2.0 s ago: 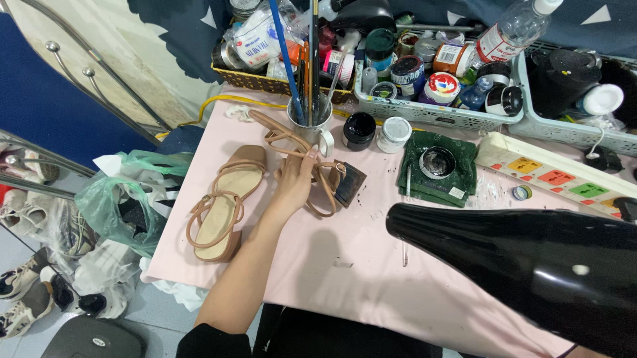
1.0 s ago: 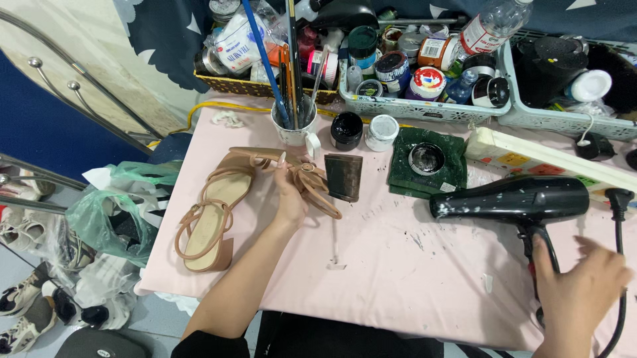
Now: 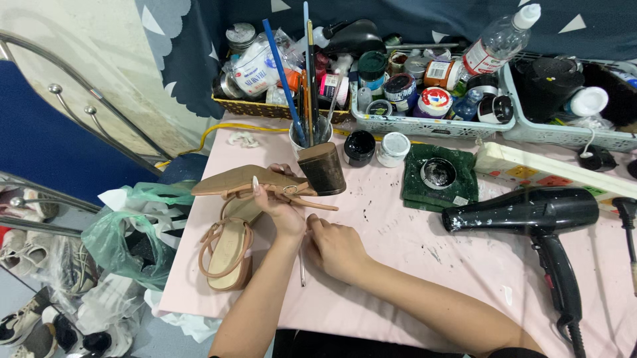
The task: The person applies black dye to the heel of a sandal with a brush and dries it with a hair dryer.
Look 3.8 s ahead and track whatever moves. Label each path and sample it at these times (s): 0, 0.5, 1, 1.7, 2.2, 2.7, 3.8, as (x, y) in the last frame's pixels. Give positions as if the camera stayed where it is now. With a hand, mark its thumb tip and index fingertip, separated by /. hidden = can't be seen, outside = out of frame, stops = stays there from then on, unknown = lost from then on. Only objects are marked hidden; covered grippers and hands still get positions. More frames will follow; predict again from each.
tan strappy sandal with black-dyed heel: (271, 181) (271, 184) (289, 183) (333, 204) (335, 202) (334, 202) (329, 202)
thin clear-handled paintbrush: (303, 254) (377, 221) (460, 185) (532, 178) (399, 133) (444, 132) (500, 180)
left hand: (255, 185)/(279, 170) (255, 188)/(278, 172) (277, 189)/(299, 178) (327, 205)/(343, 198) (334, 205)/(350, 198) (332, 206)/(350, 200) (327, 201)/(341, 195)
right hand: (307, 247)/(315, 218) (330, 250)/(327, 212) (435, 214)/(451, 189) (514, 181)/(507, 169) (396, 139)/(402, 134) (465, 128)/(462, 129) (484, 195)/(491, 190)

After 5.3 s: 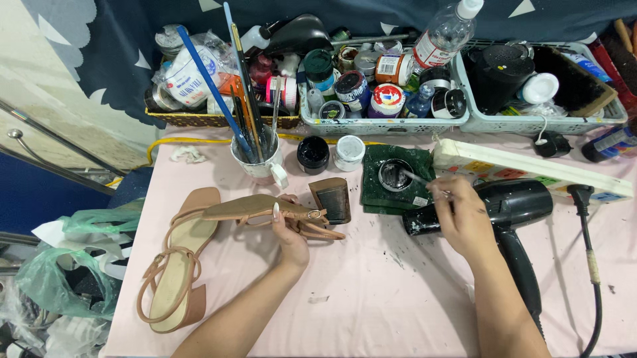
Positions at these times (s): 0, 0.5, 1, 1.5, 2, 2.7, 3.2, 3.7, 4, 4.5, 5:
thin clear-handled paintbrush: (442, 192) (431, 191) (441, 196) (441, 203) (454, 206) (441, 197) (438, 200) (464, 217) (428, 258) stops
left hand: (274, 211)/(292, 202) (277, 212)/(292, 202) (277, 211)/(293, 203) (275, 211)/(291, 202) (273, 211)/(290, 199) (275, 209)/(294, 201) (276, 210)/(293, 202) (263, 209)/(287, 197) (260, 208)/(283, 193) (262, 208)/(284, 194) (266, 207)/(287, 195)
right hand: (439, 194)/(442, 190) (429, 192)/(431, 188) (437, 194)/(438, 191) (433, 198)/(434, 194) (452, 203)/(454, 203) (438, 199)/(437, 193) (431, 197)/(432, 196) (466, 216)/(469, 218) (420, 250)/(428, 251) (410, 247)/(421, 251) (415, 245)/(423, 249)

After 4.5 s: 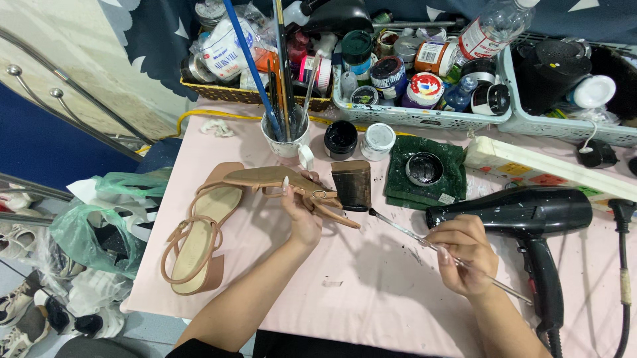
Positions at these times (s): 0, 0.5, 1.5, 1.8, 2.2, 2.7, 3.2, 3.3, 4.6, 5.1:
tan strappy sandal with black-dyed heel: (297, 184) (300, 185) (301, 185) (302, 185) (303, 186) (304, 185) (306, 187) (308, 188) stops
thin clear-handled paintbrush: (450, 256) (453, 256) (443, 251) (453, 246) (452, 244) (451, 242) (458, 241) (448, 238) (439, 249) (431, 247)
left hand: (286, 186)/(308, 175) (290, 186)/(311, 177) (291, 186)/(313, 176) (291, 186)/(314, 178) (291, 188)/(315, 178) (294, 187)/(316, 179) (297, 188)/(320, 183) (298, 187)/(320, 183) (307, 190)/(327, 185) (310, 190)/(328, 186)
right hand: (436, 242)/(447, 247) (442, 240)/(450, 245) (437, 238)/(445, 243) (446, 232)/(453, 238) (443, 231)/(452, 237) (441, 227)/(449, 232) (444, 222)/(453, 229) (439, 225)/(448, 229) (426, 229)/(434, 237) (424, 231)/(433, 236)

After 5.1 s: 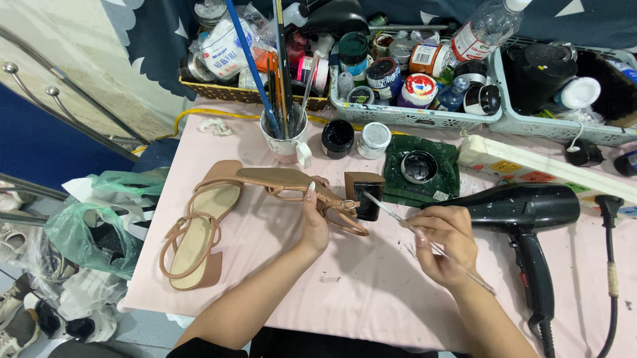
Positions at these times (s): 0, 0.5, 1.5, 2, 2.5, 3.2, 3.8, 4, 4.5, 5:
thin clear-handled paintbrush: (428, 242) (425, 242) (426, 239) (433, 238) (444, 249) (421, 245) (417, 241) (435, 253) (436, 257) (440, 251)
right hand: (421, 227)/(430, 231) (417, 236)/(429, 236) (417, 231)/(427, 232) (427, 230)/(436, 231) (422, 235)/(430, 234) (414, 241)/(423, 239) (410, 239)/(414, 237) (417, 242)/(423, 240) (420, 246)/(427, 246) (424, 241)/(432, 241)

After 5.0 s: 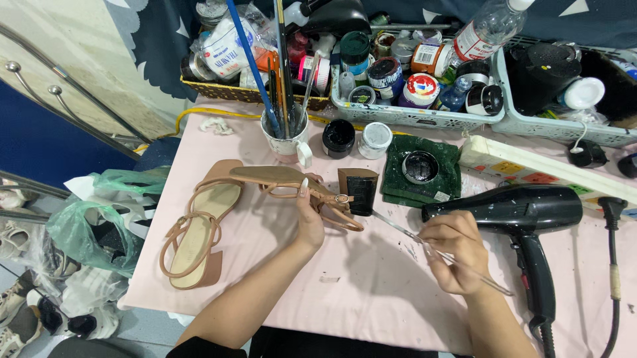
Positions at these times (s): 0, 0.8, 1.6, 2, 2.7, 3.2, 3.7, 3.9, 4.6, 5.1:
tan strappy sandal with black-dyed heel: (305, 184) (305, 184) (303, 184) (303, 184) (303, 183) (303, 183) (297, 182) (295, 179) (286, 178) (283, 177)
thin clear-handled paintbrush: (440, 252) (435, 245) (439, 239) (442, 247) (428, 244) (424, 237) (440, 240) (448, 240) (429, 244) (434, 241)
left hand: (300, 186)/(321, 182) (301, 187)/(321, 183) (298, 187)/(319, 184) (299, 187)/(320, 184) (298, 187)/(319, 184) (297, 187)/(318, 183) (288, 183)/(310, 181) (285, 181)/(308, 180) (269, 177)/(295, 175) (265, 176)/(290, 171)
right hand: (423, 242)/(432, 242) (425, 235)/(434, 236) (430, 230)/(439, 231) (421, 231)/(431, 234) (417, 233)/(425, 235) (417, 230)/(427, 233) (432, 230)/(440, 231) (434, 228)/(442, 230) (423, 236)/(432, 237) (424, 233)/(434, 234)

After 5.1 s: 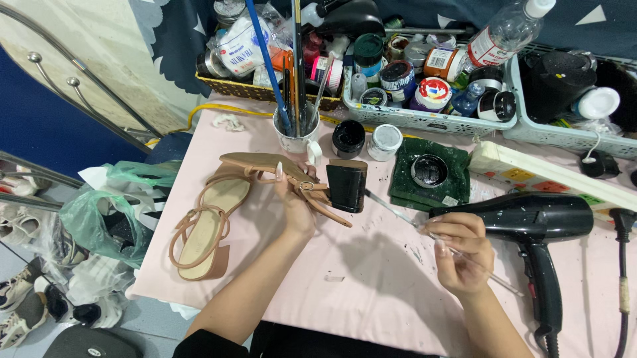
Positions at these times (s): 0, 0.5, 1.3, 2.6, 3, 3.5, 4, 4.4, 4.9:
thin clear-handled paintbrush: (443, 243) (440, 247) (435, 254) (423, 248) (443, 247) (455, 235) (444, 229) (444, 229) (453, 228)
right hand: (433, 235)/(443, 236) (428, 238)/(439, 241) (422, 242)/(433, 245) (415, 240)/(427, 243) (434, 238)/(445, 241) (452, 230)/(461, 234) (447, 222)/(452, 226) stops

